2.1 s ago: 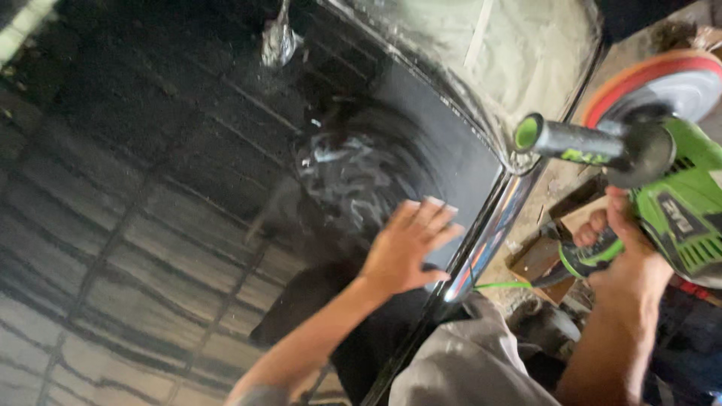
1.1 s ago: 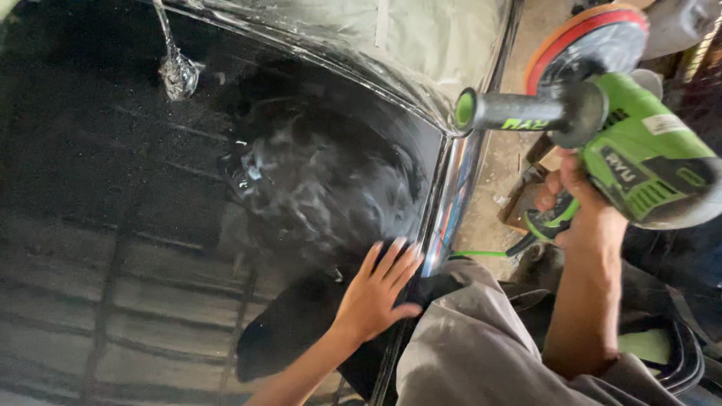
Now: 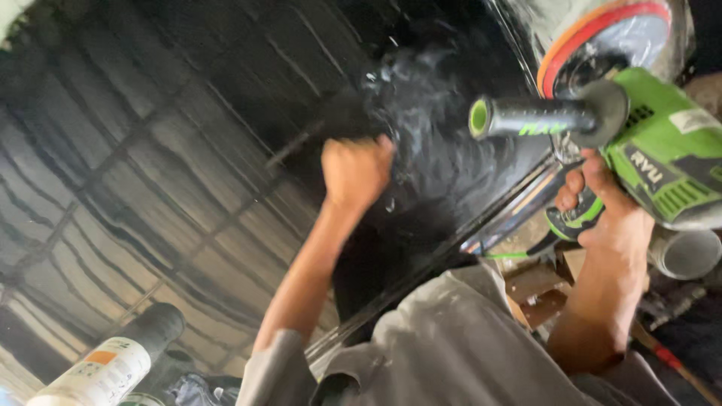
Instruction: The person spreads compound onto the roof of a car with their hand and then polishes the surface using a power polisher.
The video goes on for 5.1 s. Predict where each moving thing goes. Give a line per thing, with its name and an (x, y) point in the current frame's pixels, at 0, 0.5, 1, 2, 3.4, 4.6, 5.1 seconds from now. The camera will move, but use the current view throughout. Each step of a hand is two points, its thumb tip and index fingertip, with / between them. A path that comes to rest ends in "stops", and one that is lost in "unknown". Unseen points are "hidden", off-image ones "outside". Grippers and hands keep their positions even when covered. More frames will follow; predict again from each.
green power polisher with orange pad: (637, 138) (674, 156) (531, 193) (490, 200) (440, 112) outside outside
left hand: (385, 144)/(370, 160) (401, 308)/(415, 268) (470, 223)/(477, 197) (425, 139)/(445, 132) (414, 149)/(380, 168) (411, 20)/(379, 61) outside
right hand: (592, 160)/(594, 151) (623, 169)/(637, 155) (511, 229)/(515, 216) (478, 239)/(483, 223) (446, 150)/(474, 139) (460, 52)/(446, 31) (496, 18)/(506, 23)

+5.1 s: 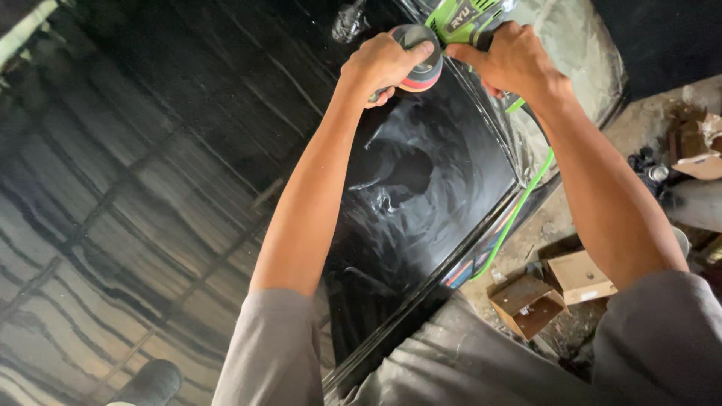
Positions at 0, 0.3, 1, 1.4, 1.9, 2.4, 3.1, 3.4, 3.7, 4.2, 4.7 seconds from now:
green power polisher with orange pad: (451, 28) (487, 48) (561, 168) (589, 215) (607, 256) (556, 274) (557, 296) (517, 327) (491, 358) (439, 403) outside
left hand: (431, 47)/(411, 54) (467, 65)/(447, 55) (534, 183)/(486, 181) (560, 229)/(510, 217) (581, 261)/(531, 244) (531, 298)/(477, 290) (529, 322)/(478, 322) (490, 357)/(443, 365) (466, 396)/(425, 399) outside outside
right hand: (458, 67)/(469, 68) (490, 82)/(492, 88) (549, 195)/(561, 185) (574, 240)/(583, 232) (591, 276)/(611, 262) (550, 303)/(565, 284) (548, 325)/(567, 307) (519, 356)/(528, 340) (495, 388)/(509, 364) outside/(478, 389) outside

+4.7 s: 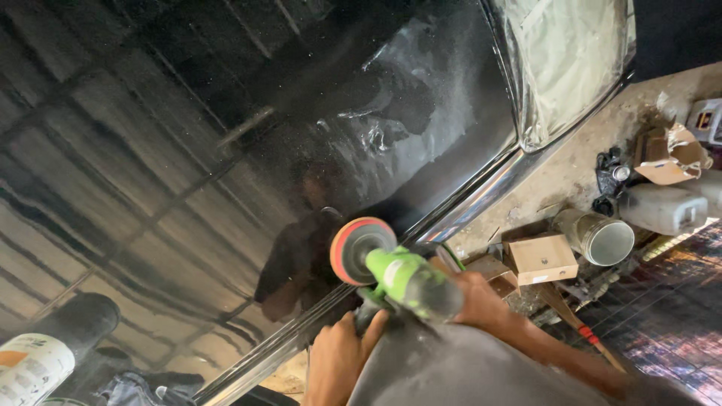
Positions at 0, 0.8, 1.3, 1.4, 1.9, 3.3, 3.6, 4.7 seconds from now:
green power polisher with orange pad: (399, 276) (379, 274) (457, 223) (471, 210) (512, 185) (583, 134) (581, 132) (335, 298)
left hand: (382, 317)/(355, 335) (368, 317)/(349, 320) (436, 261)/(402, 282) (448, 246)/(410, 268) (490, 214)/(443, 230) (558, 154)/(501, 163) (551, 150)/(497, 158) (328, 339)/(318, 342)
right hand: (428, 314)/(424, 275) (414, 304)/(418, 266) (461, 261)/(463, 240) (479, 245)/(473, 226) (522, 216)/(515, 201) (570, 162)/(578, 159) (569, 160)/(571, 151) (377, 327)/(370, 285)

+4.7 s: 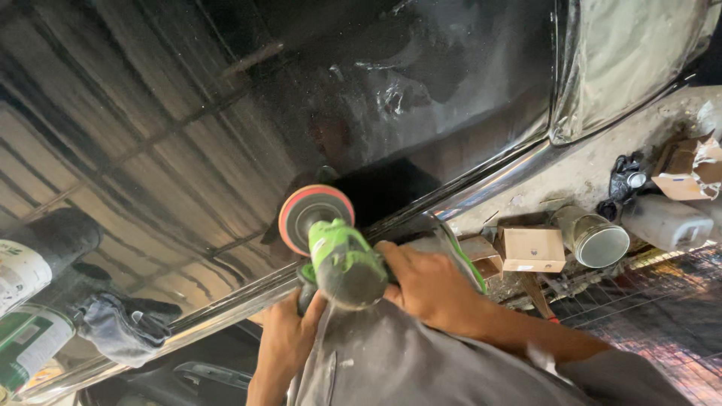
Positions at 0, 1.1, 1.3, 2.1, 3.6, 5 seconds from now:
green power polisher with orange pad: (338, 254) (484, 188) (457, 192) (502, 152) (500, 78) outside
left hand: (323, 292)/(311, 294) (445, 221)/(400, 234) (421, 225)/(381, 238) (468, 184)/(417, 203) (476, 103)/(421, 129) outside
right hand: (379, 290)/(379, 246) (496, 231)/(498, 223) (477, 238)/(484, 235) (520, 197)/(535, 198) (524, 124)/(548, 119) outside

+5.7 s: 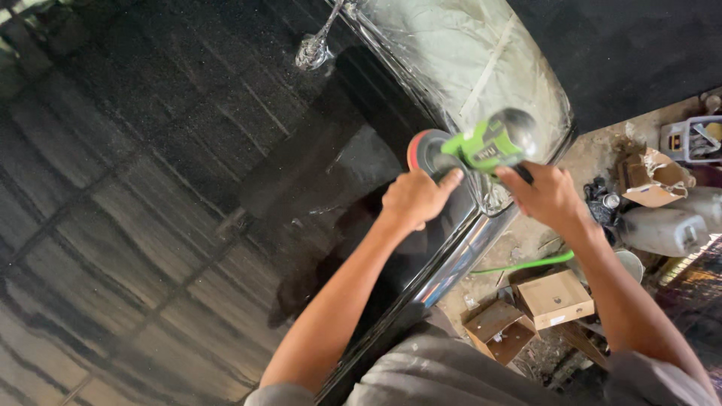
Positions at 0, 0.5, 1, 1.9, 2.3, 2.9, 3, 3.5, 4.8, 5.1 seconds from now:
green power polisher with orange pad: (479, 147) (440, 118) (348, 79) (150, 174) (75, 276) (178, 189) (205, 159) (350, 81) (129, 337) (147, 340)
left hand: (461, 172)/(425, 200) (422, 148)/(402, 183) (335, 111)/(315, 159) (144, 215)/(152, 267) (85, 313)/(104, 363) (173, 231)/(176, 286) (199, 199)/(195, 251) (336, 108)/(318, 145) (140, 374)/outside (156, 380)/outside
right hand: (503, 173)/(509, 182) (465, 143)/(474, 147) (371, 98)/(401, 113) (189, 185)/(229, 156) (109, 284)/(163, 242) (214, 201)/(254, 179) (234, 176)/(273, 160) (370, 98)/(396, 122) (157, 350)/(203, 307) (181, 351)/(221, 312)

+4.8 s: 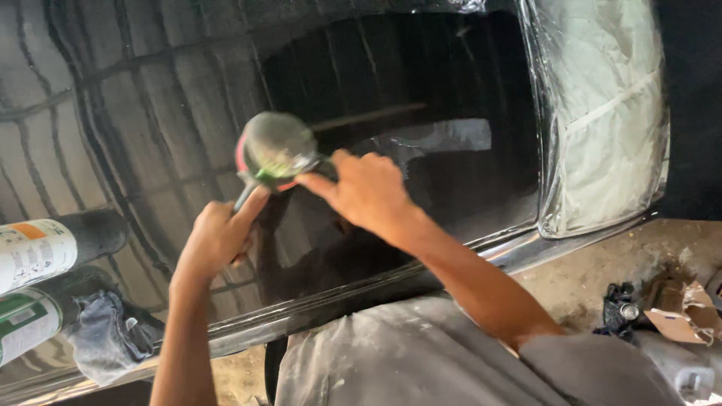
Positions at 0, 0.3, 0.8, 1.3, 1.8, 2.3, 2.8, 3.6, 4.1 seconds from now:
green power polisher with orange pad: (275, 156) (289, 169) (466, 112) (592, 124) (513, 142) (310, 231) (451, 200) (331, 272) (505, 245)
left hand: (261, 193)/(246, 242) (273, 206)/(259, 258) (439, 142)/(396, 177) (568, 139)/(514, 150) (488, 169)/(438, 184) (298, 271)/(285, 312) (428, 231)/(391, 246) (321, 312)/(300, 332) (475, 267)/(430, 275)
right hand: (299, 181)/(342, 174) (315, 196)/(355, 188) (478, 140)/(497, 151) (601, 153)/(596, 181) (523, 176)/(538, 176) (343, 261)/(376, 250) (466, 240)/(489, 237) (369, 305)/(387, 286) (519, 284)/(524, 286)

